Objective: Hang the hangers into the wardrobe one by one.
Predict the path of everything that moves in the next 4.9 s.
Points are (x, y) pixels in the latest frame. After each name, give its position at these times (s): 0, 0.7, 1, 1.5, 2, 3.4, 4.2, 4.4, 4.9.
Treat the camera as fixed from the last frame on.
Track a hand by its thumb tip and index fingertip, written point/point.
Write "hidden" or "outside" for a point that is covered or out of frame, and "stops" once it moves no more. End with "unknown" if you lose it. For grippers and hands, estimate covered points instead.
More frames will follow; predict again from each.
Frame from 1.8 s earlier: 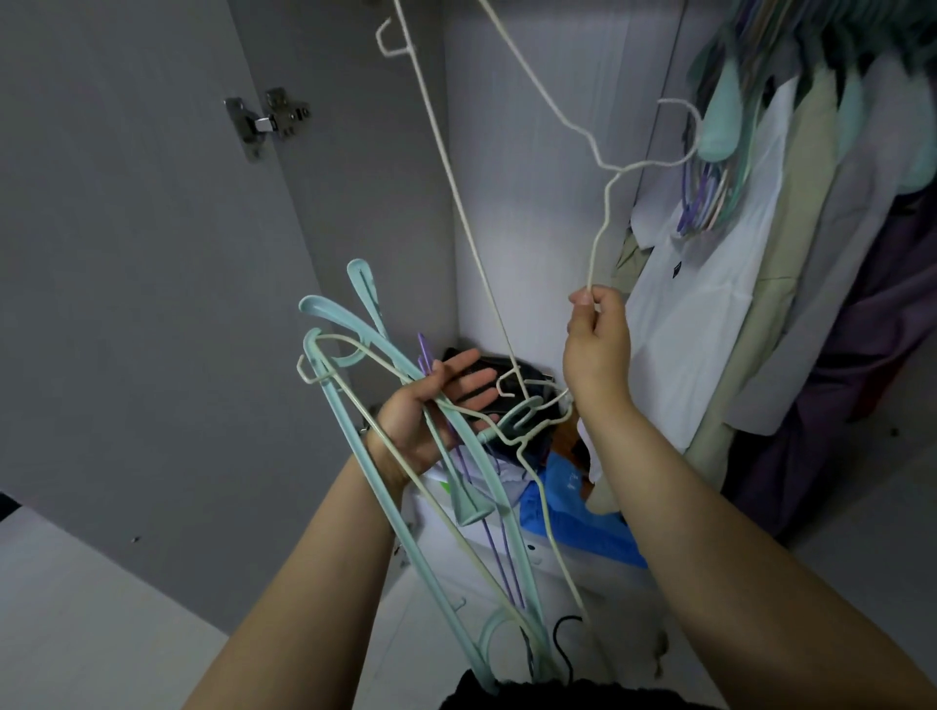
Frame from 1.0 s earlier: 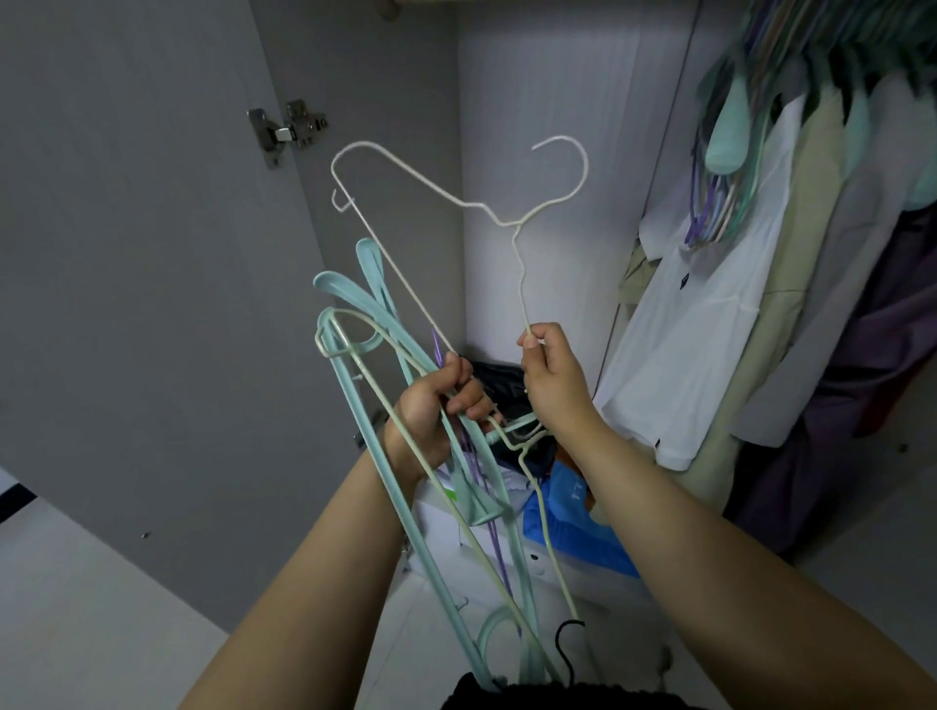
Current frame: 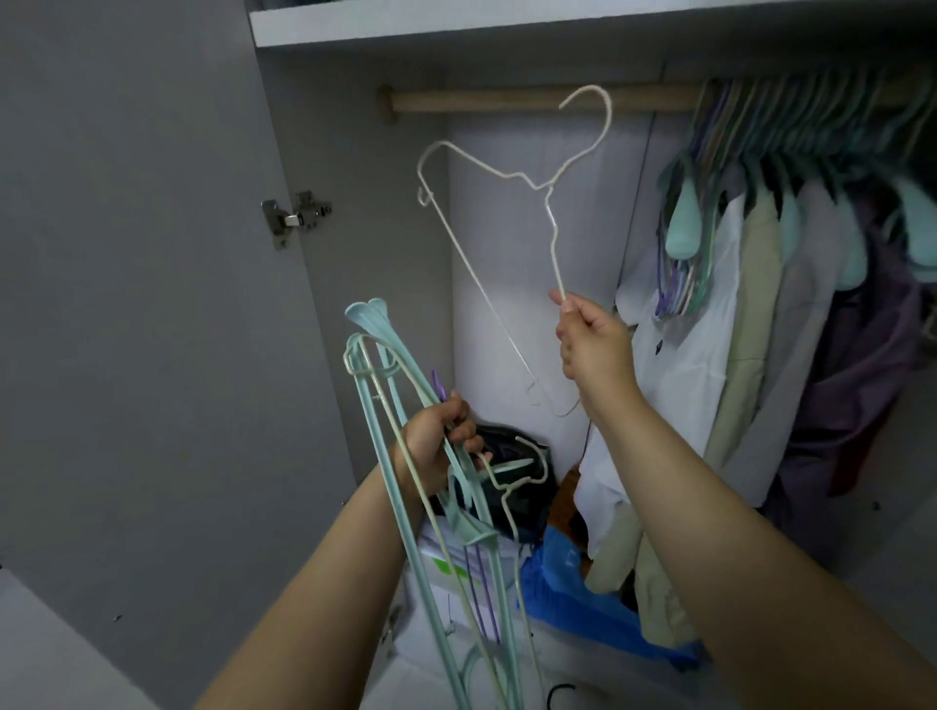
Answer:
white wire hanger: (515, 256) (641, 218) (664, 202) (662, 248) (662, 248) hidden hidden hidden hidden
cream wire hanger: (457, 505) (472, 418) (454, 450) (427, 460) (440, 460) (578, 569) (548, 294) (595, 195) (671, 205)
mint plastic hanger: (439, 505) (457, 411) (431, 442) (408, 467) (436, 475) (424, 512) (445, 485) (458, 471) (467, 453)
purple wire hanger: (471, 527) (475, 440) (454, 458) (453, 484) (474, 491) (452, 557) (476, 507) (482, 486) (456, 481)
mint plastic hanger: (432, 432) (442, 329) (423, 362) (394, 402) (407, 416) (369, 480) (380, 448) (394, 432) (383, 420)
left hand: (462, 400)/(452, 420) (479, 313)/(468, 322) (453, 336)/(441, 348) (419, 373)/(420, 386) (431, 380)/(448, 406) (413, 404)/(432, 407) (430, 376)/(437, 395) (441, 358)/(446, 380) (440, 338)/(446, 366)
right hand: (566, 307)/(552, 288) (638, 199)/(635, 188) (637, 249)/(645, 225) (490, 481)/(480, 495) (532, 479)/(512, 486) (605, 564)/(605, 557) (593, 318)/(565, 310) (631, 230)/(607, 214) (664, 235)/(665, 212)

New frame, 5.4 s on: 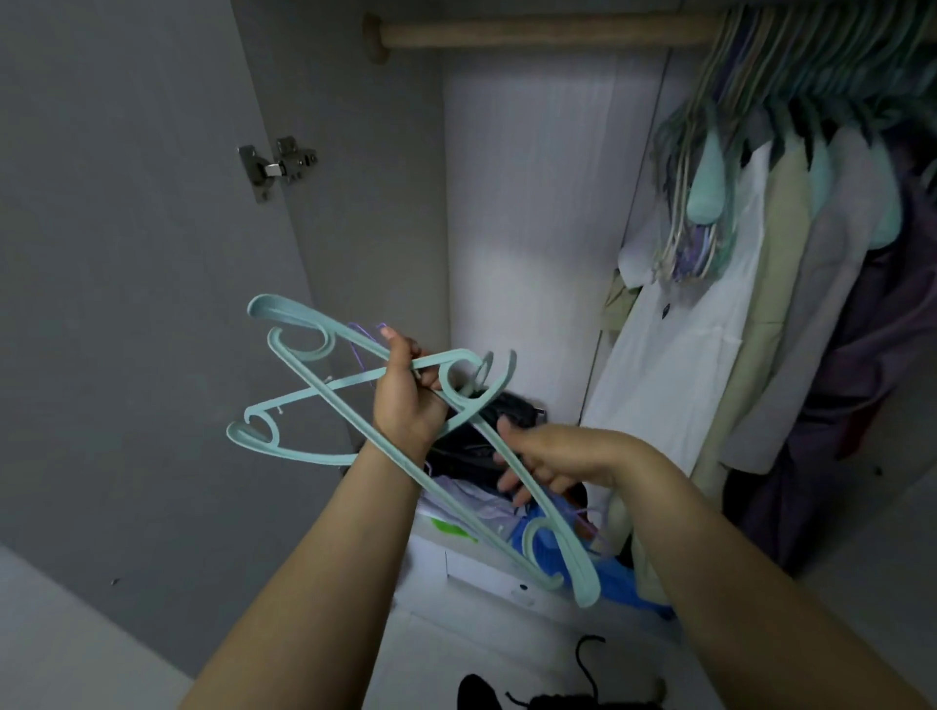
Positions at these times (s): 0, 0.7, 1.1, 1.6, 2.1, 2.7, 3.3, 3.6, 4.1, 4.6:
mint plastic hanger: (436, 432) (419, 431) (436, 419) (498, 365) (523, 383) (515, 376) (534, 371) (528, 377) (602, 223) (665, 90)
purple wire hanger: (454, 439) (456, 439) (464, 462) (427, 499) (444, 482) (514, 471) (499, 485) (488, 500) (450, 474) (467, 415)
mint plastic hanger: (366, 417) (354, 424) (353, 428) (282, 480) (321, 444) (420, 375) (438, 376) (428, 390) (432, 358) (424, 290)
left hand: (392, 328)/(412, 361) (378, 333)/(399, 368) (423, 357)/(429, 359) (390, 394)/(397, 381) (410, 370)/(424, 382) (473, 365)/(484, 386) (478, 358)/(492, 377) (435, 336)/(435, 383) (462, 326)/(455, 341) (442, 266)/(455, 275)
right hand: (491, 419)/(489, 458) (502, 455)/(484, 450) (512, 459)/(491, 444) (586, 391)/(555, 421) (570, 402)/(548, 394) (549, 449)/(564, 461) (567, 463)/(579, 469) (575, 466)/(591, 478) (592, 256)/(571, 262) (635, 113)/(610, 128)

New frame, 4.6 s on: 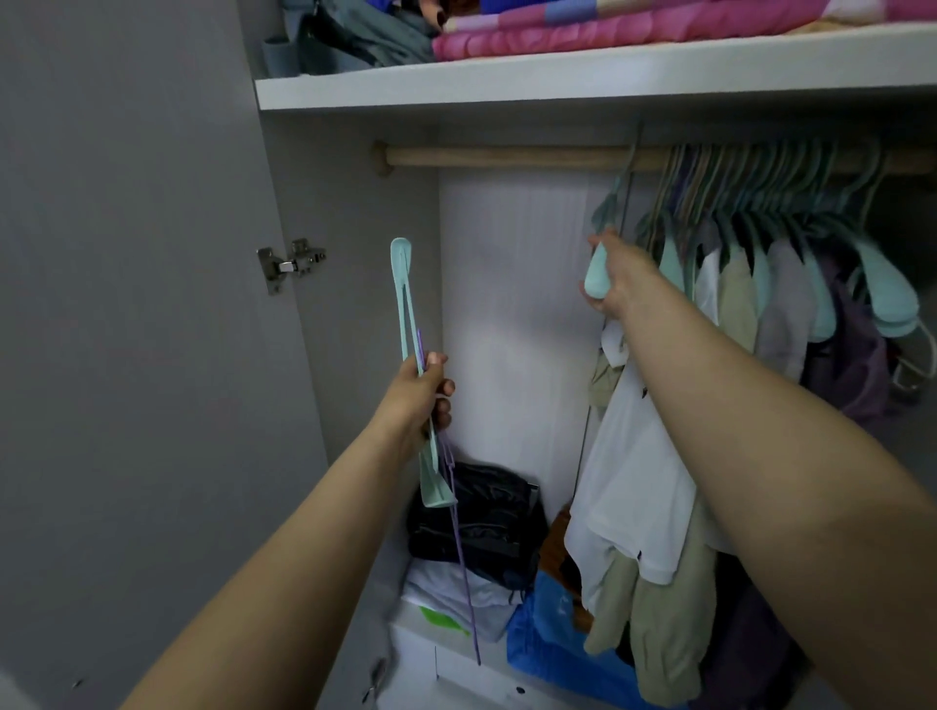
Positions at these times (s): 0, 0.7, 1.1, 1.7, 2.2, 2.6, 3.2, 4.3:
mint plastic hanger: (608, 234) (649, 272) stops
purple wire hanger: (454, 498) (471, 484) (491, 438) (540, 270) (627, 261) (630, 301) (630, 301) hidden
mint plastic hanger: (417, 373) (393, 365) (381, 391) (412, 400) (419, 365) (411, 379) (428, 453) (590, 228)
left hand: (434, 352)/(446, 360) (402, 363)/(420, 376) (398, 386)/(414, 400) (401, 399)/(417, 393) (393, 370)/(419, 368) (387, 404)/(403, 394) (398, 396)/(366, 387) (441, 423)/(447, 419)
right hand: (600, 227)/(579, 238) (501, 487)/(495, 540) (572, 500)/(554, 524) (576, 320)/(561, 318) (606, 272)/(591, 259) (530, 383)/(523, 416) (531, 452)/(536, 482) (589, 245)/(584, 244)

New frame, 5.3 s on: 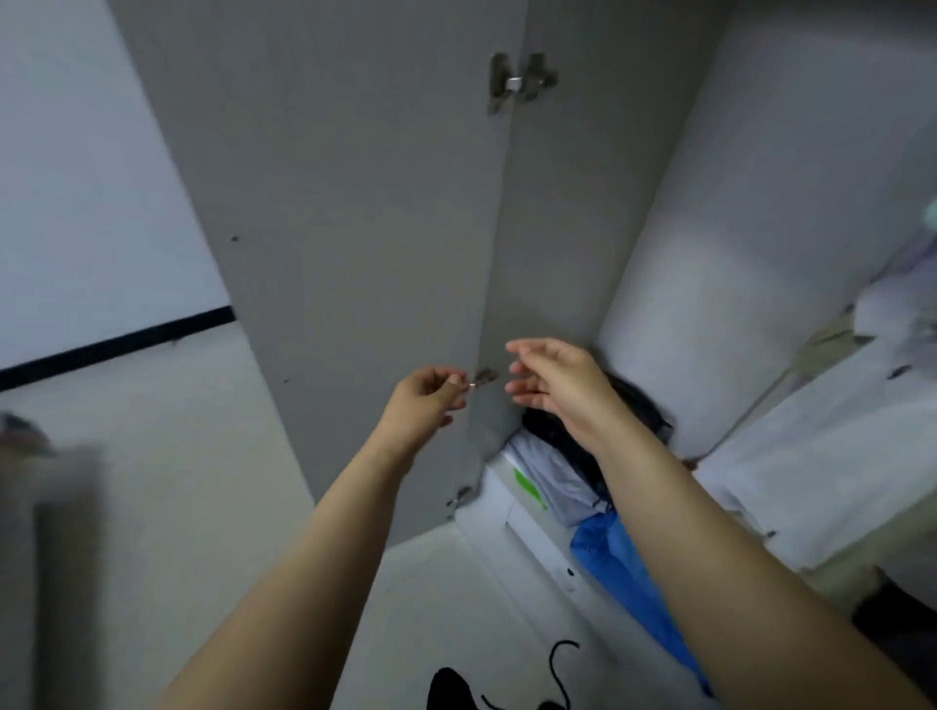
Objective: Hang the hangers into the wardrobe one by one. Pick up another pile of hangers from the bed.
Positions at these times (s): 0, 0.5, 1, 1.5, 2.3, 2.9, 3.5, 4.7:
left hand: (454, 375)/(467, 378) outside outside outside outside outside outside unknown
right hand: (522, 351)/(508, 347) outside outside outside outside outside outside outside

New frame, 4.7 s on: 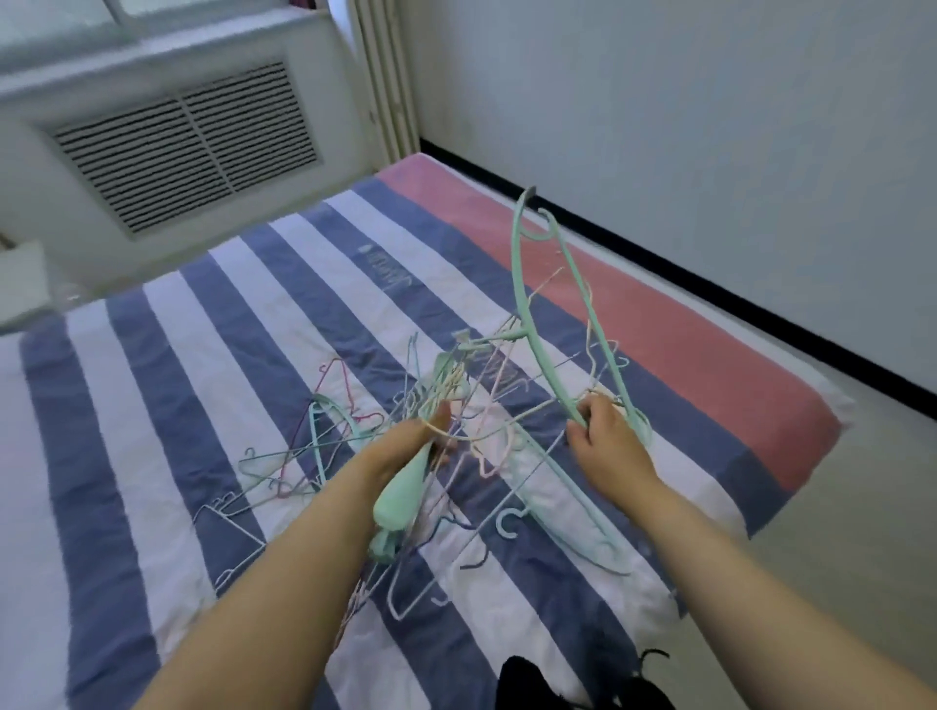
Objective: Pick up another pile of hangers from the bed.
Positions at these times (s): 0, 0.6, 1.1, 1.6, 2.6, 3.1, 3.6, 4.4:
tangled bunch of assorted hangers: (432, 432) (352, 369) (345, 468) (325, 474) (333, 449) (316, 438) (276, 391) (459, 468)
mint plastic hanger: (568, 322) (453, 252) (398, 319) (412, 351) (360, 410) (349, 405) (290, 312) (511, 414)
left hand: (455, 400)/(457, 425) (373, 330)/(369, 338) (351, 433)/(355, 460) (350, 474)/(342, 474) (341, 410)/(374, 421) (352, 412)/(353, 414) (250, 341)/(298, 315) (493, 448)/(509, 459)
right hand: (570, 421)/(576, 419) (480, 322)/(499, 325) (430, 399)/(423, 385) (432, 419)/(459, 434) (379, 450)/(359, 431) (345, 480)/(337, 438) (489, 374)/(446, 399) (462, 596)/(558, 439)

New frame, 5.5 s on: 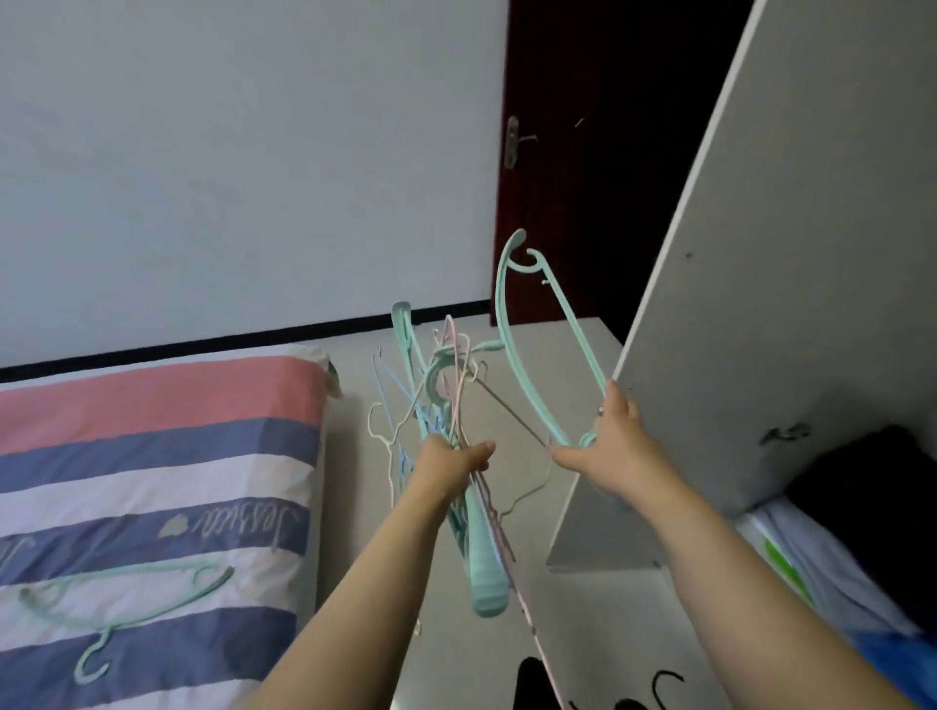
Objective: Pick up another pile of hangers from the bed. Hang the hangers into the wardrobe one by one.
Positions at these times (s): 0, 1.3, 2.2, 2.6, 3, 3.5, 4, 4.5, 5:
tangled bunch of assorted hangers: (451, 447) (528, 474) (561, 475) (602, 491) (734, 501) (925, 512) outside outside outside
mint plastic hanger: (549, 344) (646, 322) (686, 402) (735, 421) outside outside outside outside outside
left hand: (491, 442)/(480, 458) (545, 437)/(558, 451) (590, 444)/(594, 450) (631, 461)/(631, 467) (766, 467)/(772, 480) outside outside outside outside
right hand: (549, 448)/(607, 375) (723, 481)/(777, 384) (734, 546)/(808, 462) (789, 579)/(871, 501) outside outside outside outside outside

